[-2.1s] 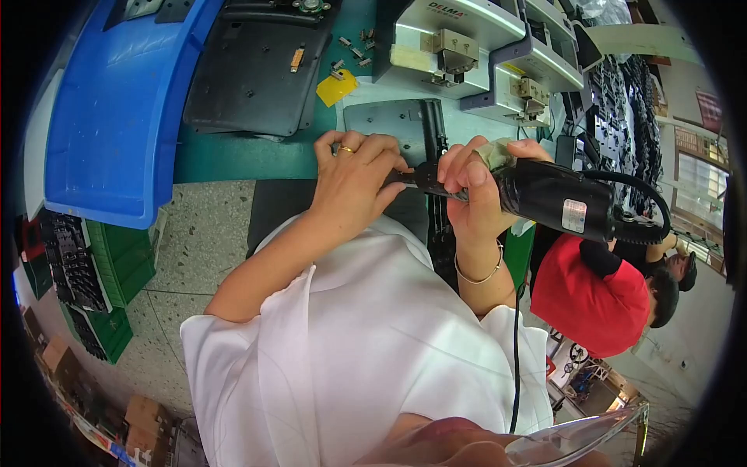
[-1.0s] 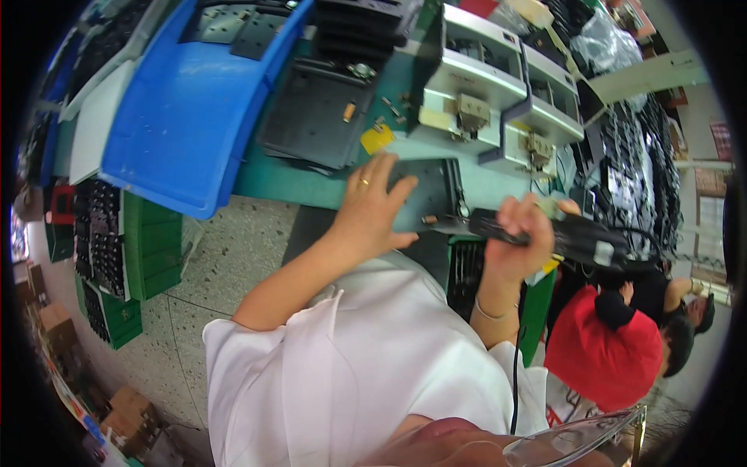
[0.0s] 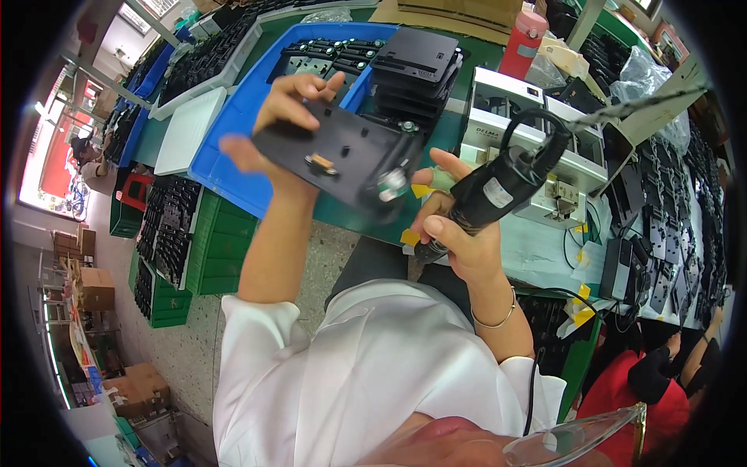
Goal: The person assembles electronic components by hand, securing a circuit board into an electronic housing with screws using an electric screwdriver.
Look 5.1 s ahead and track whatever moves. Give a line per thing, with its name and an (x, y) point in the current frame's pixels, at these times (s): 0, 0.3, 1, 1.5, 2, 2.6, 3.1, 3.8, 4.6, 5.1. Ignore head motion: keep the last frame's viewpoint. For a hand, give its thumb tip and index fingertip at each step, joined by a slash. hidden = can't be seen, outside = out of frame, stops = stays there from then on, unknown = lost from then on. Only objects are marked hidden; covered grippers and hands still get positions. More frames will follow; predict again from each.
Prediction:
black electric screwdriver: (484, 196) (525, 214) (542, 227) (552, 231) (549, 226) (552, 234) (571, 248) (584, 174) (563, 139) (586, 208)
black plastic housing plate: (336, 154) (343, 156) (371, 156) stops
black plastic housing plate: hidden hidden hidden (336, 88) (336, 88) (340, 89) (319, 85) (418, 258) (451, 231) (453, 231)
left hand: (209, 157)/(306, 126) (394, 89)/(368, 94) (414, 125)/(376, 99) (308, 113)/(286, 96) (368, 76)/(337, 56) (365, 76)/(337, 60) (349, 68)/(321, 48) (424, 302)/(457, 233) (473, 270)/(496, 222) (462, 277)/(481, 236)
right hand: (429, 223)/(436, 154) (478, 222)/(491, 175) (504, 222)/(518, 199) (525, 222)/(542, 202) (525, 214)/(542, 198) (527, 224)/(543, 208) (545, 233)/(568, 211) (543, 147)/(569, 133) (509, 130)/(531, 109) (545, 189)/(567, 168)

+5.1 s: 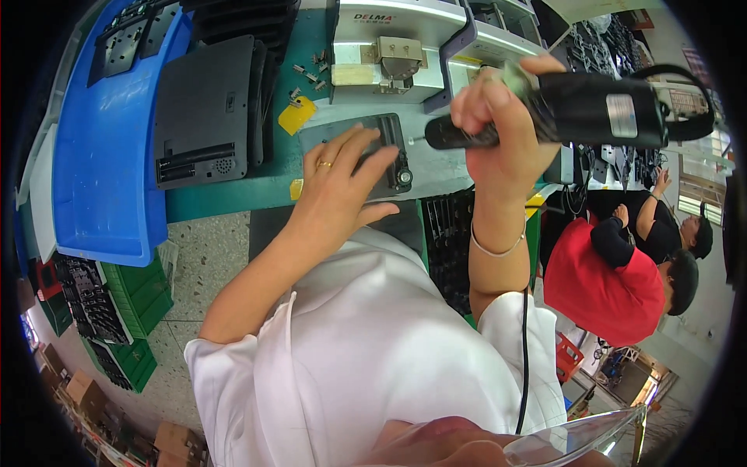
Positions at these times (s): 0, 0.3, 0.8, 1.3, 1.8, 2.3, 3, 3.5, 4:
black electric screwdriver: (560, 113) (531, 144) (518, 157) (515, 155) (554, 93) (516, 2) (532, 177) (534, 186) (551, 196)
left hand: (385, 210)/(393, 156) (385, 211)/(402, 186) (390, 202)/(403, 184) (387, 200)/(402, 181) (387, 202)/(402, 181) (391, 197)/(393, 164) (392, 193)/(405, 172) (393, 193)/(404, 170) (402, 194)/(401, 185)
right hand: (491, 86)/(519, 54) (471, 128)/(500, 97) (447, 136)/(484, 114) (441, 135)/(480, 115) (482, 38)/(535, 31) (436, 17)/outside (476, 151)/(508, 125) (482, 161)/(521, 138) (533, 173)/(560, 143)

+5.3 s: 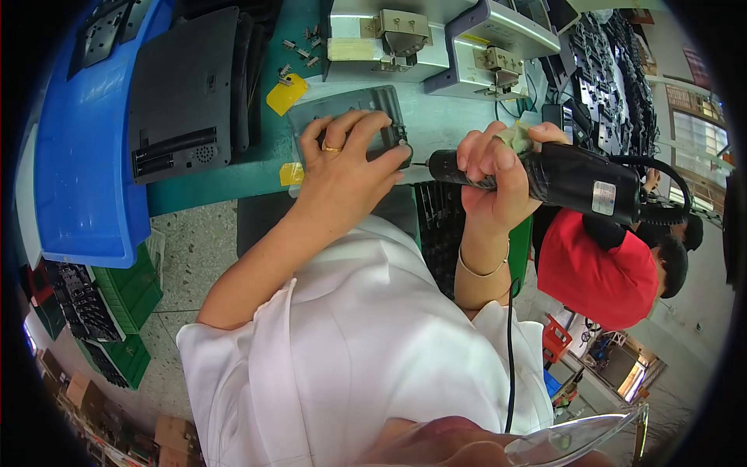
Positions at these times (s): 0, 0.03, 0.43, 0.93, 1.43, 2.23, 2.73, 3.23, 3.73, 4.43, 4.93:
black electric screwdriver: (546, 176) (546, 176) (536, 178) (534, 189) (623, 155) (615, 99) (523, 166) (498, 154) (479, 166) (553, 182) (545, 165)
left hand: (392, 180)/(401, 159) (392, 179)/(402, 159) (389, 178)/(399, 160) (388, 182)/(400, 156) (384, 179)/(397, 158) (367, 194)/(373, 158) (355, 195)/(360, 172) (353, 192)/(360, 170) (357, 192)/(354, 159) (352, 191)/(354, 165) (346, 185)/(330, 128)
right hand: (501, 146)/(540, 127) (500, 145)/(539, 127) (473, 145)/(523, 126) (462, 162)/(515, 130) (606, 107)/(634, 111) (579, 59)/(600, 53) (461, 142)/(500, 108) (411, 135)/(457, 105) (395, 134)/(436, 122) (533, 155)/(558, 129) (511, 143)/(533, 127)

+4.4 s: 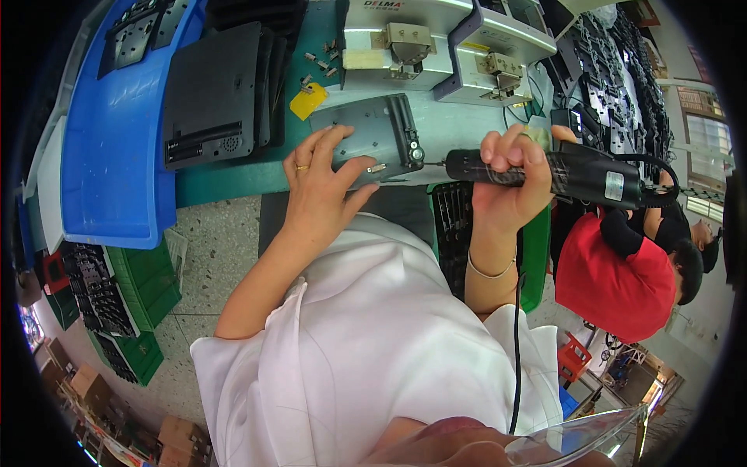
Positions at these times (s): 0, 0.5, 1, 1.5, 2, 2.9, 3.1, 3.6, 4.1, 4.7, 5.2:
black electric screwdriver: (554, 173) (549, 161) (530, 148) (528, 140) (550, 166) (536, 164) (526, 158) (504, 137) (505, 133) (632, 138) (616, 126)
black plastic housing plate: (365, 141) (370, 140) (359, 143) (358, 147) (390, 154) (404, 133) (356, 106) (215, 83) (224, 81) (394, 160) (389, 146)
left hand: (368, 192)/(370, 166) (364, 186)/(349, 132) (348, 198)/(335, 132) (354, 199)/(338, 131) (384, 216)/(368, 139) (397, 209)/(380, 117) (361, 195)/(312, 102) (253, 145)/(176, 99) (257, 141)/(186, 89) (380, 211)/(383, 158) (378, 198)/(380, 150)
right hand: (533, 147)/(557, 122) (514, 139)/(536, 125) (492, 130)/(510, 116) (488, 126)/(508, 111) (524, 142)/(541, 124) (503, 163)/(505, 117) (488, 155)/(499, 117) (462, 134)/(473, 97) (461, 124)/(477, 87) (607, 89)/(638, 92) (585, 81)/(610, 77)

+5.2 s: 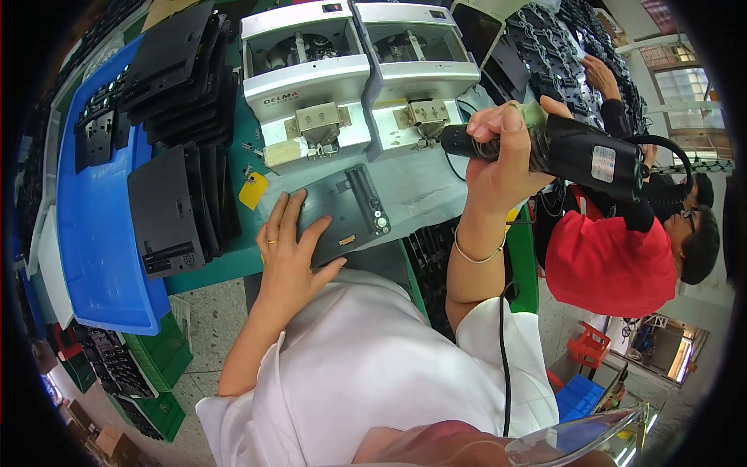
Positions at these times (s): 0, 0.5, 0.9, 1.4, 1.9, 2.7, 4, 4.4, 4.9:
black electric screwdriver: (554, 149) (545, 115) (507, 183) (496, 197) (524, 198) (422, 237) (514, 225) (522, 228) (511, 216)
left hand: (337, 263)/(327, 222) (338, 261)/(328, 226) (342, 261)/(336, 236) (365, 229)/(362, 219) (380, 191)/(380, 186) (344, 255)/(339, 240) (337, 256)/(324, 208) (335, 260)/(317, 207) (326, 250)/(310, 202)
right hand: (510, 110)/(542, 91) (479, 86)/(512, 66) (480, 169)/(502, 119) (454, 188)/(481, 136) (502, 178)/(525, 144) (362, 233)/(396, 190) (495, 204)/(517, 172) (520, 212)/(534, 177) (512, 201)/(523, 150)

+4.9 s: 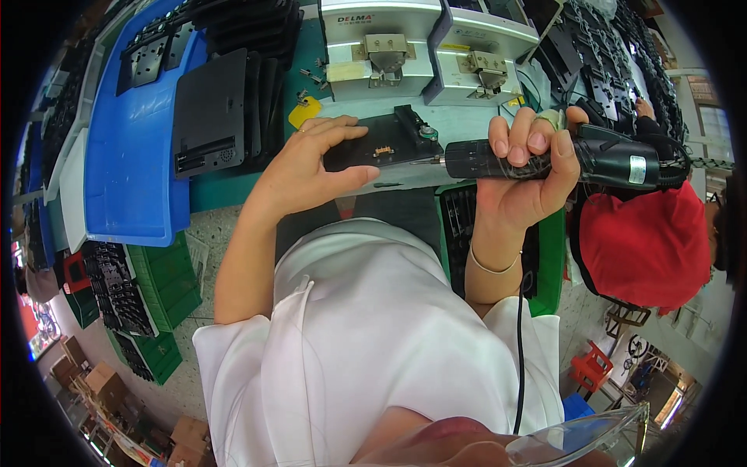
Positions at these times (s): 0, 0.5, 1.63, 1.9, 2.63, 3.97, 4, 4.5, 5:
black electric screwdriver: (563, 160) (529, 162) (468, 178) (493, 153) (590, 182) (540, 134) (533, 128) (343, 113) (361, 128)
black plastic housing plate: (379, 140) (376, 153) (377, 154) (380, 153) (385, 144) (156, 107) (154, 115) (184, 113) (210, 113)
left hand: (369, 179)/(359, 133) (375, 204)/(381, 174) (376, 202)/(387, 183) (384, 198)/(380, 158) (383, 190)/(373, 141) (179, 143)/(131, 92) (173, 154)/(123, 88) (163, 128)/(208, 113) (184, 122)/(171, 75)
right hand: (565, 140)/(575, 101) (485, 148)/(519, 101) (398, 159)/(425, 146) (413, 151)/(447, 114) (591, 162)/(602, 137) (507, 118)/(522, 83) (504, 116)/(517, 76) (283, 178)/(270, 76) (302, 179)/(284, 94)

